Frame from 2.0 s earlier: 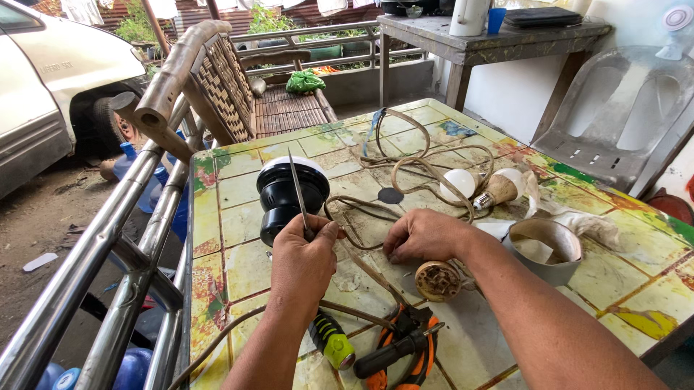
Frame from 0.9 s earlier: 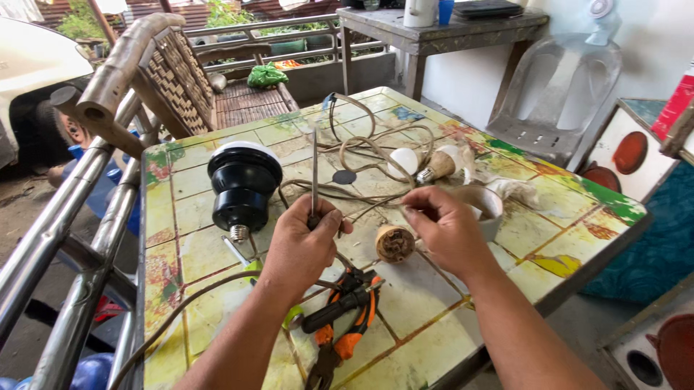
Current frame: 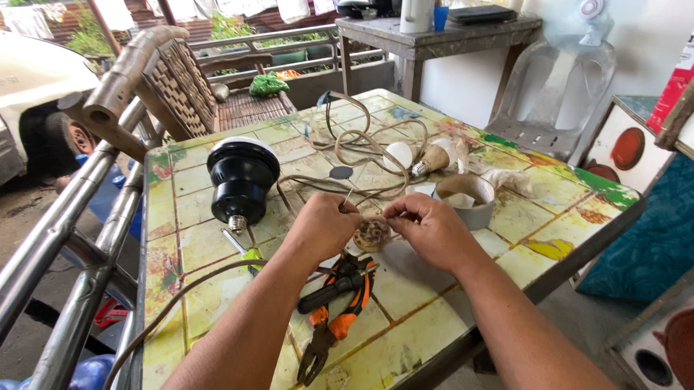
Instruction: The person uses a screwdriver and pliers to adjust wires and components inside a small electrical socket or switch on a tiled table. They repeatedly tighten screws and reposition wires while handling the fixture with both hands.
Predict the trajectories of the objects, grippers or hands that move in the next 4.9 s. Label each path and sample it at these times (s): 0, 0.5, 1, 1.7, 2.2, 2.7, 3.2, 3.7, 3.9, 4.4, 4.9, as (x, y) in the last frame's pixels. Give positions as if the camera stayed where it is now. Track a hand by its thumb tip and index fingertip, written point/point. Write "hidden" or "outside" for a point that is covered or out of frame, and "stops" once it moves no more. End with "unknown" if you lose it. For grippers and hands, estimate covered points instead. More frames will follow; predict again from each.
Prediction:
small knife with brown handle: (343, 204) (345, 199) (341, 200) (343, 201) (344, 202) (347, 205) (351, 207) (348, 206) (348, 207) (348, 208) (322, 195)
left hand: (360, 217)/(357, 222) (359, 221)/(352, 227) (358, 225)/(356, 227) (360, 224)/(357, 229) (362, 224)/(358, 229) (361, 225)/(356, 232) (362, 225)/(355, 229) (362, 225)/(355, 231) (362, 224)/(355, 229) (364, 223)/(357, 226) (346, 203)/(345, 209)
right hand: (391, 221)/(389, 215) (388, 217)/(389, 211) (384, 216)/(384, 211) (383, 218)/(381, 211) (380, 220)/(379, 212) (377, 220)/(376, 212) (377, 220)/(376, 212) (376, 225)/(376, 218) (376, 223)/(375, 216) (388, 207)/(382, 208) (389, 210)/(384, 204)

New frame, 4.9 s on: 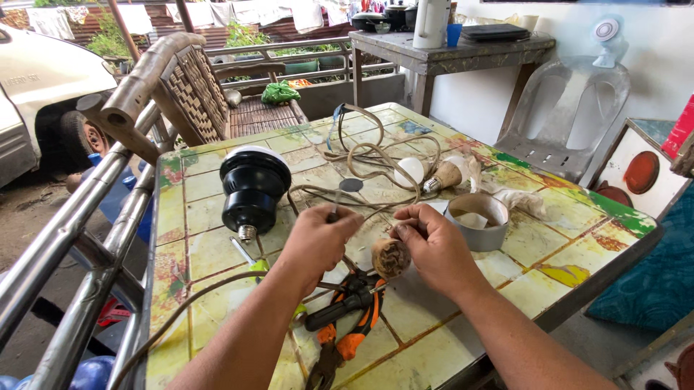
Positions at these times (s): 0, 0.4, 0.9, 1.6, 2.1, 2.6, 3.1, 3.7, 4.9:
small knife with brown handle: (334, 209) (269, 192) (276, 194) (295, 196) (370, 222) hidden hidden (384, 213) (389, 216)
round tan bulb socket: (390, 256) (390, 256) (390, 256) (390, 256) (397, 257) (401, 244) (399, 249) (405, 238) (408, 229)
left hand: (359, 219)/(357, 224) (299, 200)/(298, 207) (306, 208)/(306, 211) (319, 217)/(321, 216) (380, 241)/(373, 232) (401, 252)/(386, 237) (390, 246)/(380, 239) (393, 248)/(387, 249) (407, 247)/(393, 247)
right hand: (401, 228)/(397, 221) (391, 209)/(382, 210) (371, 195)/(362, 197) (416, 211)/(409, 208) (419, 243)/(414, 242) (416, 247)/(411, 244) (410, 251)/(404, 250) (423, 230)/(423, 229) (424, 225)/(425, 219)

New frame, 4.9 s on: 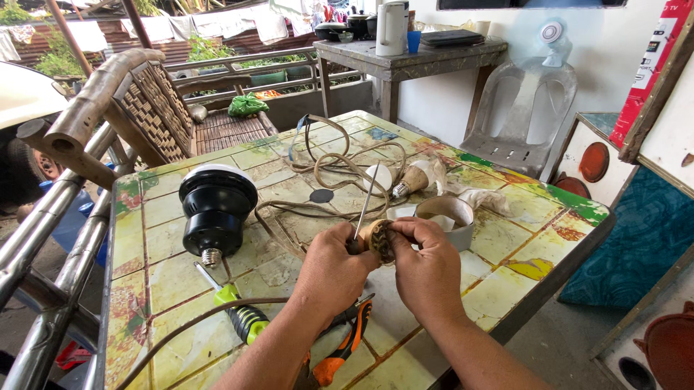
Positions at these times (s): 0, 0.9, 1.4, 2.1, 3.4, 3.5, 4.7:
small knife with brown handle: (358, 227) (351, 226) (342, 224) stops
round tan bulb socket: (378, 239) (377, 241) (376, 240) (368, 235) (360, 233) stops
left hand: (378, 258)/(364, 259) (371, 258)/(369, 255) (368, 259)/(359, 252) (364, 255)/(360, 247) (362, 252)/(355, 247) (360, 254)/(357, 247) (362, 256)/(360, 251)
right hand: (394, 234)/(395, 227) (390, 231)/(392, 228) (389, 226)/(386, 222) (378, 225)/(376, 217) (371, 238)/(372, 221) stops

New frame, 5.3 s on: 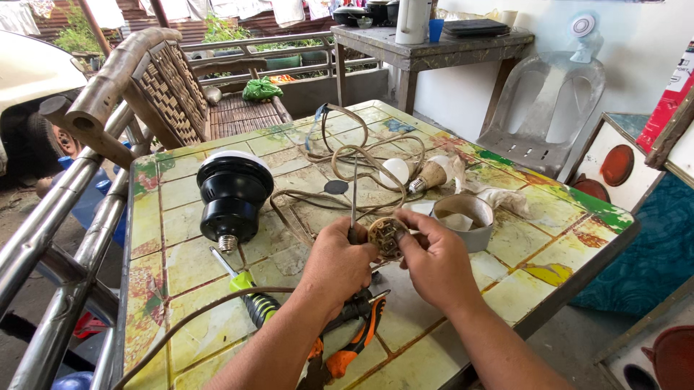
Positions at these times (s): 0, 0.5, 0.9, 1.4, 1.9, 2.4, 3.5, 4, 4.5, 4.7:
small knife with brown handle: (354, 217) (356, 218) (363, 228) (367, 254) (372, 280) stops
round tan bulb socket: (386, 237) (391, 241) (396, 241) stops
left hand: (378, 249)/(372, 245) (373, 239)/(364, 233) (361, 260)/(354, 254) (376, 266)/(364, 259) (314, 232)/(309, 232) (291, 214)/(296, 216) (306, 206)/(316, 202) (302, 216)/(307, 213) (306, 206)/(314, 199) (302, 215)/(306, 213)
right hand: (398, 235)/(394, 217) (410, 230)/(399, 230) (416, 231)/(405, 230) stops

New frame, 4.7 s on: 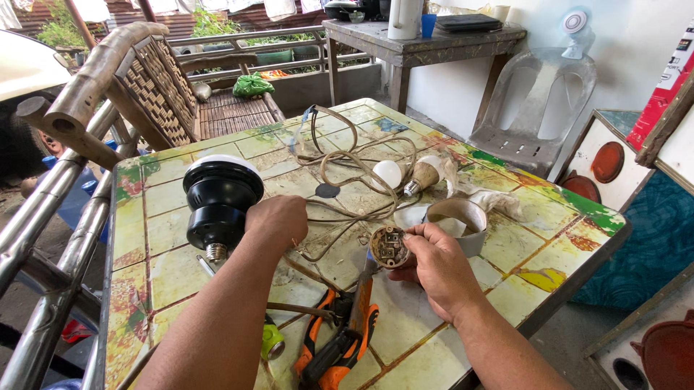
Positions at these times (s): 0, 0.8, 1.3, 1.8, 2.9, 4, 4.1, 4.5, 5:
round tan bulb socket: (390, 246) (390, 252) (389, 255) (389, 255) (385, 268) (397, 284) (399, 285) (399, 281) (395, 279)
long beige electrical cord: (333, 175) (332, 178) (331, 183) (335, 180) (325, 186) (332, 203) stops
left hand: (289, 224)/(294, 221) (290, 235)/(295, 209) (313, 267)/(313, 261) (366, 245)/(363, 241) (359, 263)/(362, 256) stops
right hand: (408, 235)/(397, 237) (406, 236)/(396, 238) (405, 237)/(395, 239) (399, 238)/(390, 238) (400, 245)/(400, 240) (411, 246)/(404, 245) (417, 243)/(405, 245) (420, 243)/(408, 243) (419, 245)/(412, 244)

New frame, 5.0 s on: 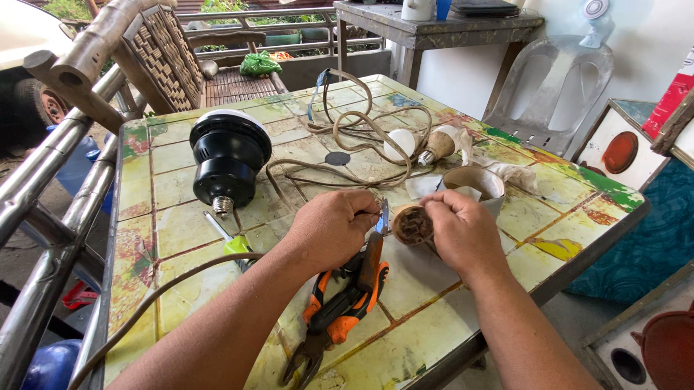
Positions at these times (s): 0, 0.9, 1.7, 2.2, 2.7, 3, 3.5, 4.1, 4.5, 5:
left hand: (375, 220)/(375, 214) (374, 221)/(375, 217) (388, 216)/(390, 211) (384, 207)/(388, 202) (394, 217)/(397, 214) (393, 215)/(397, 210) (397, 220)/(400, 218) (399, 217)/(402, 216) (399, 224)/(401, 223) (400, 223)/(403, 224)
right hand: (433, 204)/(425, 204) (432, 200)/(429, 204) (415, 220)/(402, 198) (425, 207)/(424, 194) (410, 223)/(406, 207) (409, 225)/(406, 206) (416, 213)/(413, 209) (419, 216)/(412, 201) (415, 218)/(410, 206) (415, 216)/(408, 211)

